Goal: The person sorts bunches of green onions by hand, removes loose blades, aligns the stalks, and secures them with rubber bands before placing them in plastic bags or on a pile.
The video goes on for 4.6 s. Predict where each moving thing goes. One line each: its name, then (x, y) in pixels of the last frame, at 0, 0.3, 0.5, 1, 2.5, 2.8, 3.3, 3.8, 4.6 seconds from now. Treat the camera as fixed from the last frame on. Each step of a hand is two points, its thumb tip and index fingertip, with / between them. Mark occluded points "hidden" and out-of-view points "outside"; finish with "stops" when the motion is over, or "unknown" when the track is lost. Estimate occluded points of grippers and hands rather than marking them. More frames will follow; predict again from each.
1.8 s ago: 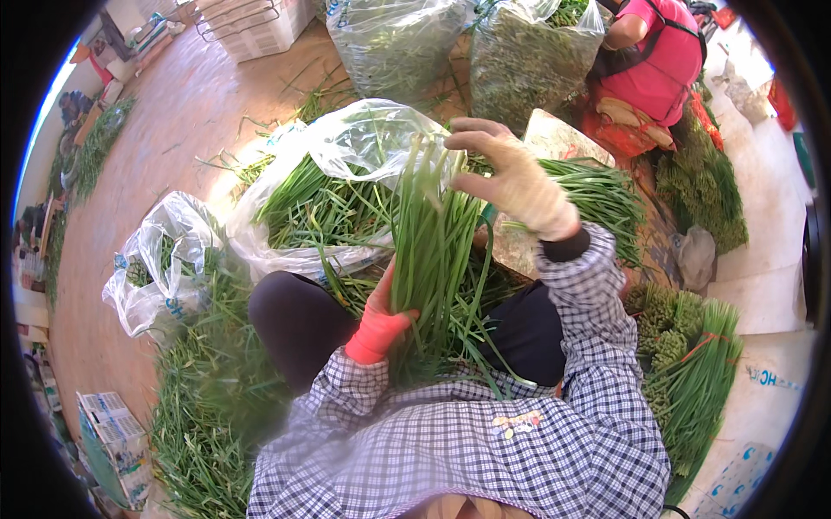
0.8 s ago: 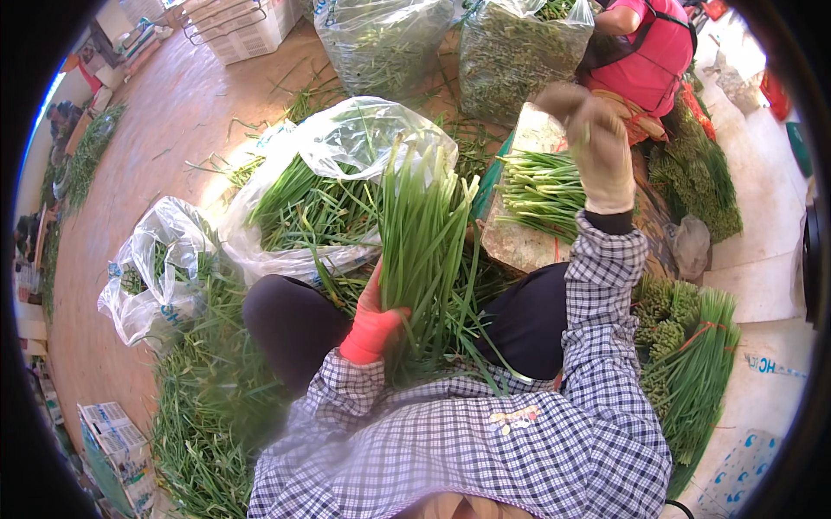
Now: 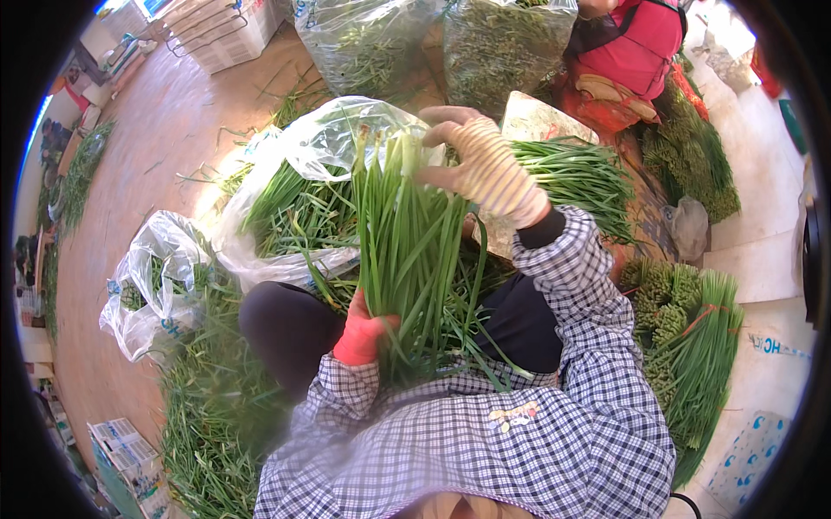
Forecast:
bunch of green onions: (408, 247) (386, 242) (368, 243) (343, 243) (432, 249) (419, 246) (404, 252) (404, 251) (491, 133)
left hand: (395, 321)/(387, 268) (382, 316)/(379, 271) (372, 314)/(377, 278) (339, 301)/(360, 282) (415, 206)/(407, 191) (389, 191)/(397, 193) (372, 187)/(373, 184) (371, 194)/(375, 191) (354, 211)/(297, 183)
right hand: (431, 158)/(433, 135) (489, 140)/(477, 145) (452, 205)/(435, 189) (445, 242)/(415, 154) (418, 169)/(403, 160) (406, 172)/(392, 164) (383, 172)/(373, 168) (387, 177)/(376, 172) (587, 16)/(558, 14)

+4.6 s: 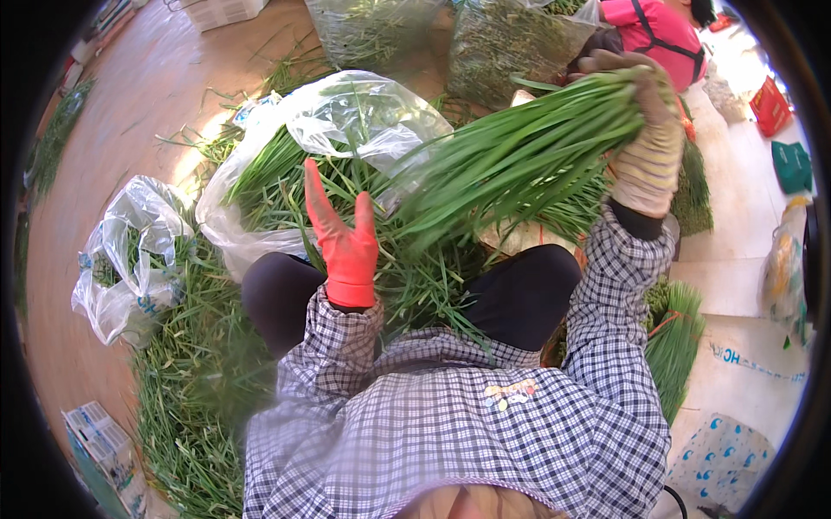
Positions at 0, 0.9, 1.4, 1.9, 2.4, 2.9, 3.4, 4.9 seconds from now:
bunch of green onions: (526, 149) (372, 160) (381, 183) (382, 177) (381, 176) (382, 185) (377, 178) (549, 185)
left hand: (363, 199)/(307, 167) (341, 222)/(396, 201) (380, 232)/(411, 221) (403, 235)/(419, 227) (412, 231)/(421, 227) (396, 224)/(419, 223) (396, 227)/(425, 221) (528, 142)/(500, 132)
right hand: (637, 73)/(609, 59) (387, 272)/(361, 260) (413, 203)/(414, 187) (412, 270)/(408, 264) (400, 212)/(415, 203) (472, 292)/(459, 276) (425, 275)/(417, 268) (542, 217)/(545, 185)

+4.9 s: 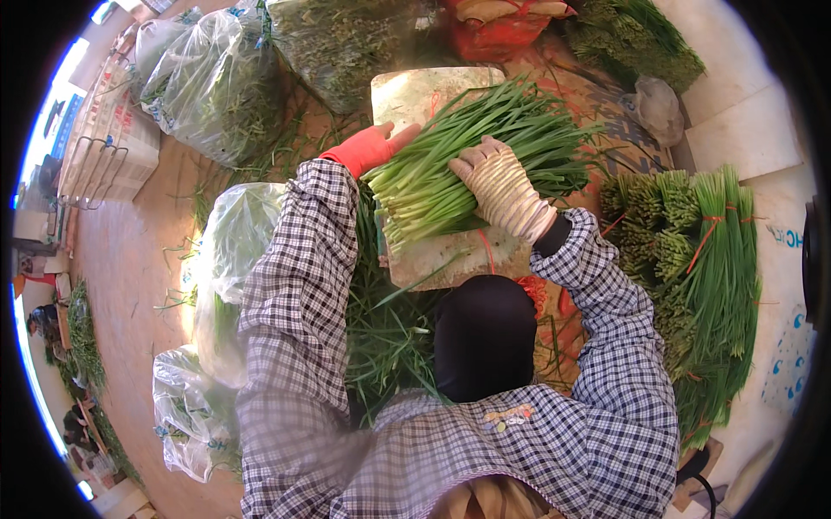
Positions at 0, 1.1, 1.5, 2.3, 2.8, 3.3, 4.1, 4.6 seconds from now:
bunch of green onions: (467, 156) (481, 161) (475, 165) (480, 154) (484, 157) (488, 167) (489, 182) (487, 177)
red tie band: (487, 249) (487, 249) (478, 249) (464, 249) (458, 189) (461, 203) stops
left hand: (414, 129)/(392, 129) (432, 222)/(412, 147) (429, 214)/(412, 143) (434, 203)/(418, 138) (440, 215)/(431, 154) (449, 223)/(437, 171) (434, 160)/(428, 164) (438, 165)/(436, 161)
right hand: (478, 197)/(456, 164) (448, 195)/(426, 162) (442, 276)/(434, 268) (475, 279)/(471, 275) (440, 146)/(440, 144) (451, 158)/(454, 155) (444, 166)/(447, 163) (441, 161)/(451, 166)

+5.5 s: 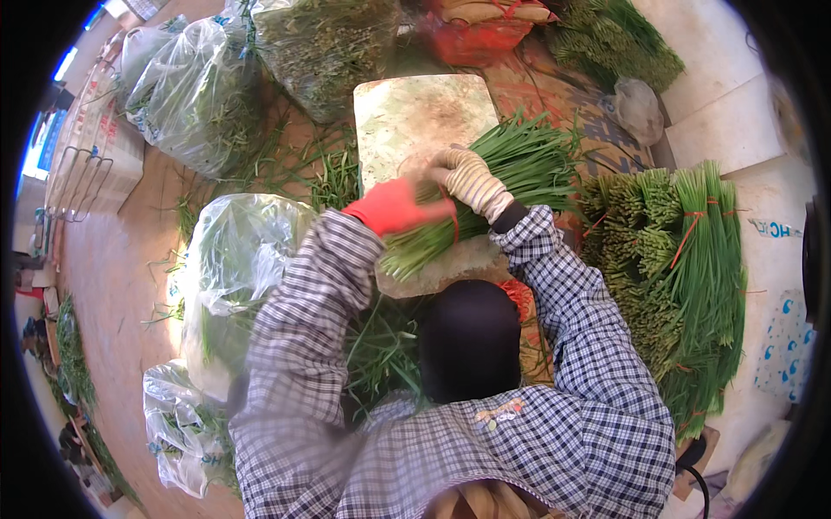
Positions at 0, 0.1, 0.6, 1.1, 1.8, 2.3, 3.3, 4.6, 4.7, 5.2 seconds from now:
bunch of green onions: (480, 188) (496, 179) (495, 180) (528, 121) (483, 103) (454, 191) (481, 152) (730, 255) (750, 297) (766, 349)
red tie band: (454, 223) (463, 216) (451, 214) (464, 182) hidden hidden hidden (738, 227) hidden hidden
left hand: (450, 202)/(426, 183) (460, 230)/(429, 193) (447, 181)/(438, 182) (431, 126)/(446, 92) (392, 153)/(407, 136) (455, 148)/(440, 127) (439, 191)/(420, 127) (552, 123)/(552, 63) (547, 80)/(577, 39) (632, 99)/(613, 71)
right hand: (431, 172)/(431, 172) (429, 175)/(427, 175) (466, 214)/(466, 213) (494, 172)/(495, 129) (445, 211)/(452, 180) (454, 242)/(453, 241) (441, 240)/(438, 229) (695, 239)/(735, 212) (717, 263)/(751, 242) (766, 363)/(782, 351)

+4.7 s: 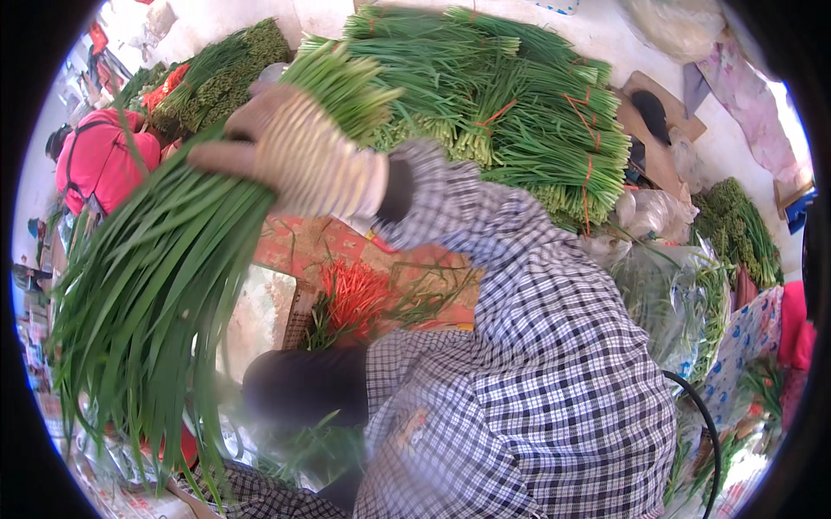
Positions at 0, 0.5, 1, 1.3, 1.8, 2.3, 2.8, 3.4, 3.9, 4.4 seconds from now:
bunch of green onions: (195, 240) (488, 35) (452, 126) (452, 126) (452, 126) hidden hidden hidden hidden hidden
bunch of green onions: hidden hidden hidden hidden hidden hidden hidden (289, 515) outside outside
cleaver with red handle: (377, 240) (377, 240) (377, 240) (341, 209) (330, 226) hidden hidden hidden hidden hidden
left hand: (109, 426)/(92, 370) (107, 345)/(107, 306) (192, 427)/(186, 407) (241, 460)/(237, 449) (265, 449)/(248, 448) (327, 448)/(309, 440) outside outside outside outside
right hand: (248, 196)/(199, 160) (545, 25)/outside (407, 183)/(402, 170) (337, 247)/(337, 239) (305, 262)/(306, 260) (171, 325)/(165, 320) outside (285, 509)/(271, 513) outside outside

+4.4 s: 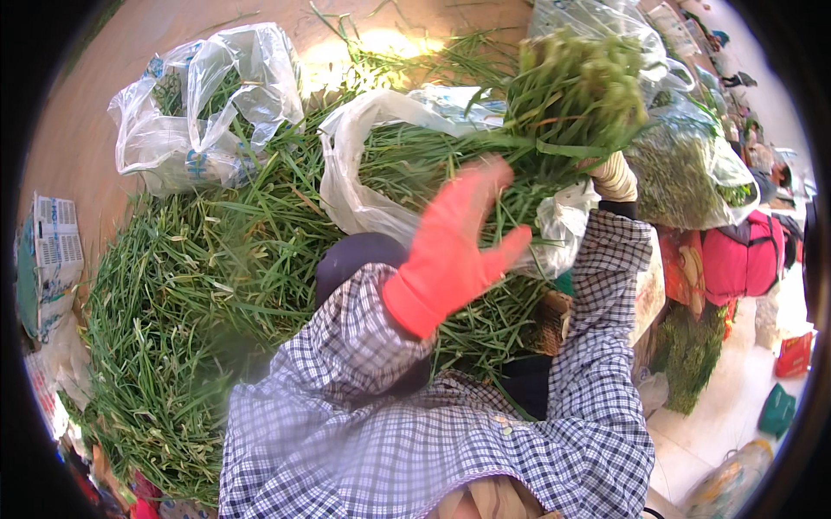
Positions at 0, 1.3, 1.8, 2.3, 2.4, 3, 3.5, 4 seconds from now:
bunch of green onions: (565, 117) (638, 254) (542, 287) (550, 316) (548, 309) (515, 302) (523, 286) (523, 272)
left hand: (525, 243)/(518, 181) (537, 239)/(605, 220) (563, 327)/(569, 317) (506, 384)/(525, 358) (499, 381)/(522, 352) (494, 361)/(526, 312) (497, 366)/(523, 326) (499, 357)/(521, 322)
right hand: (563, 159)/(563, 120) (597, 290)/(606, 227) (566, 389)/(593, 343) (682, 232)/(676, 210) (717, 246)/(711, 229) (621, 342)/(623, 325) (653, 289)/(654, 272) (647, 285)/(654, 270)

